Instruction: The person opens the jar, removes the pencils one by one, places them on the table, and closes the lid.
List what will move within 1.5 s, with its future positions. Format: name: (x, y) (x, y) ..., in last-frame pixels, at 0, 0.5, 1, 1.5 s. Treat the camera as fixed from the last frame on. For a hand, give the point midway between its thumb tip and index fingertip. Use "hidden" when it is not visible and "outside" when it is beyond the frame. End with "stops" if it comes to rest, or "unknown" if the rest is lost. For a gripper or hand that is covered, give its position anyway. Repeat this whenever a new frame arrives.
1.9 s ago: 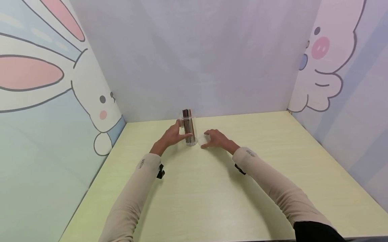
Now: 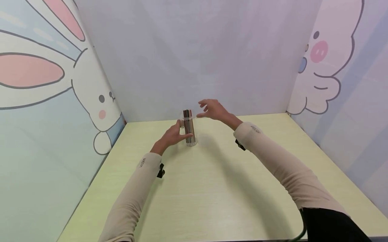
right hand: (197, 109) (192, 109) (190, 108) (187, 112)

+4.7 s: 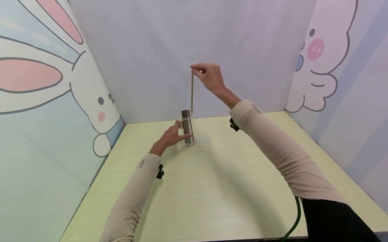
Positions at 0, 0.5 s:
right hand: (190, 67) (196, 72)

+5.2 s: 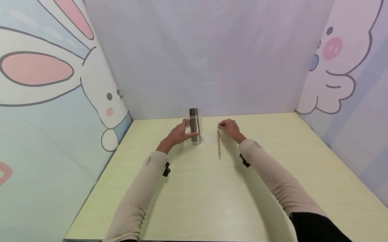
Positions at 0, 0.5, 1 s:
right hand: (220, 126) (217, 118) (209, 110)

